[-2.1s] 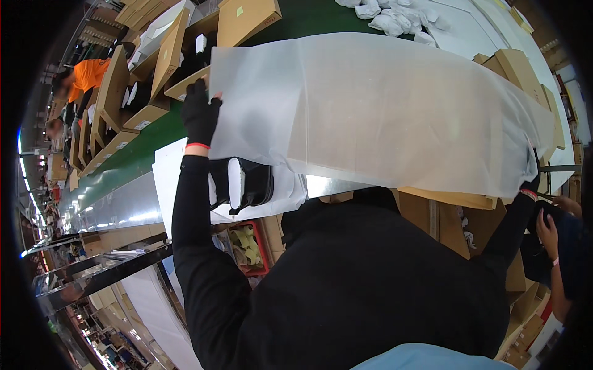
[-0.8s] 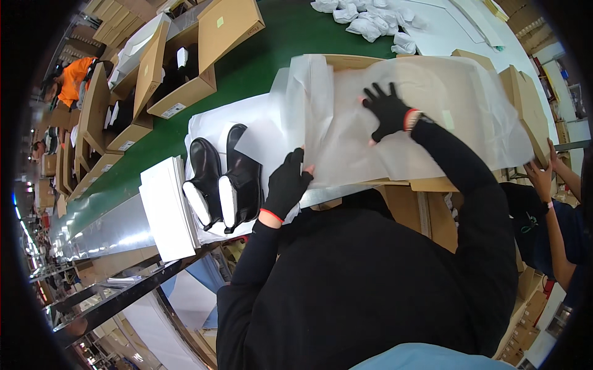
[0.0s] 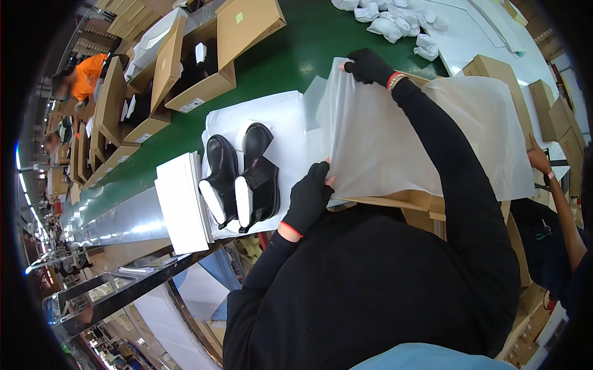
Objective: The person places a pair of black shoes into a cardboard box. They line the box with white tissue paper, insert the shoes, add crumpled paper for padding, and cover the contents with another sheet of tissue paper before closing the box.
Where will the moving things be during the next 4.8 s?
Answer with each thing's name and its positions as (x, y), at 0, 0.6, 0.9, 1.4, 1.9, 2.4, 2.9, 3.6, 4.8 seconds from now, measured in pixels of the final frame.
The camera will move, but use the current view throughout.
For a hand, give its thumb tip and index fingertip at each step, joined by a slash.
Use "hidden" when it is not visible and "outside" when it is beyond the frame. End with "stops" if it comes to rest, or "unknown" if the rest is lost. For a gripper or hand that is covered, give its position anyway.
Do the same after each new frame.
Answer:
translucent tissue paper sheet: (403, 137) (418, 137) (414, 131) (404, 131) (403, 183) (403, 183) (424, 148) (409, 155) (416, 135)
black ankle boot: (221, 179) (221, 179) (221, 179) (219, 181) (248, 202) (396, 131) (362, 125) hidden hidden
left hand: (333, 182)/(328, 158) (337, 187)/(330, 157) (297, 197)/(283, 168) (218, 206)/(209, 204) (167, 215)/(183, 186) (338, 178)/(323, 150) (323, 176)/(313, 157) (406, 211)/(418, 198) (181, 218)/(166, 226)
right hand: (341, 66)/(346, 64) (368, 143)/(362, 107) (380, 165)/(375, 121) (380, 179)/(370, 128) (331, 176)/(307, 138) (413, 117)/(395, 123) (375, 114)/(358, 115) (397, 182)/(379, 131) (463, 148)/(475, 128)

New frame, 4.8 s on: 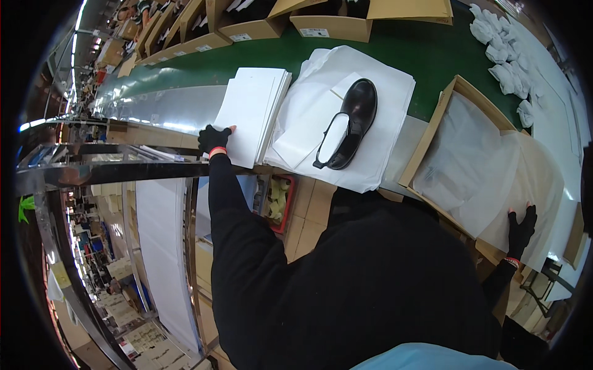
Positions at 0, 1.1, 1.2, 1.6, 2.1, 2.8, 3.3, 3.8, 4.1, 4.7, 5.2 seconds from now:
translucent tissue paper sheet: (486, 176) (506, 193) (506, 195) (502, 189) (492, 181) (495, 200) (487, 186) (459, 163) (475, 161) stops
black ankle boot: (348, 125) (348, 125) (348, 125) (348, 125) (374, 129) (475, 192) (481, 183) hidden hidden hidden hidden
white paper divider sheet: (248, 116) (470, 162) (471, 159) (470, 165) (470, 165) (470, 165) (470, 165) hidden hidden hidden hidden
cardboard shoe box with hinged lid: (468, 162) (468, 162) (468, 162) (468, 162) (468, 162) (468, 162) (468, 162) (468, 162) (468, 162) (472, 169) (476, 176)
left hand: (231, 129)/(210, 129) (451, 156)/(461, 127) (454, 156)/(462, 125) (408, 136)/(413, 101) (376, 127)/(356, 92) (472, 192)/(466, 164) (470, 148)/(466, 141) (429, 164)/(438, 116) (427, 193)/(439, 172) (428, 199)/(431, 194) (429, 168)/(432, 143)
right hand: (513, 211)/(530, 201) (497, 231)/(523, 218) (499, 231)/(524, 219) (526, 227)/(534, 226) (507, 211)/(511, 214) (505, 236)/(508, 228) (537, 209)/(534, 186) (431, 138)/(451, 109) (434, 176)/(444, 155) (504, 121)/(512, 113) (544, 224)/(550, 227)

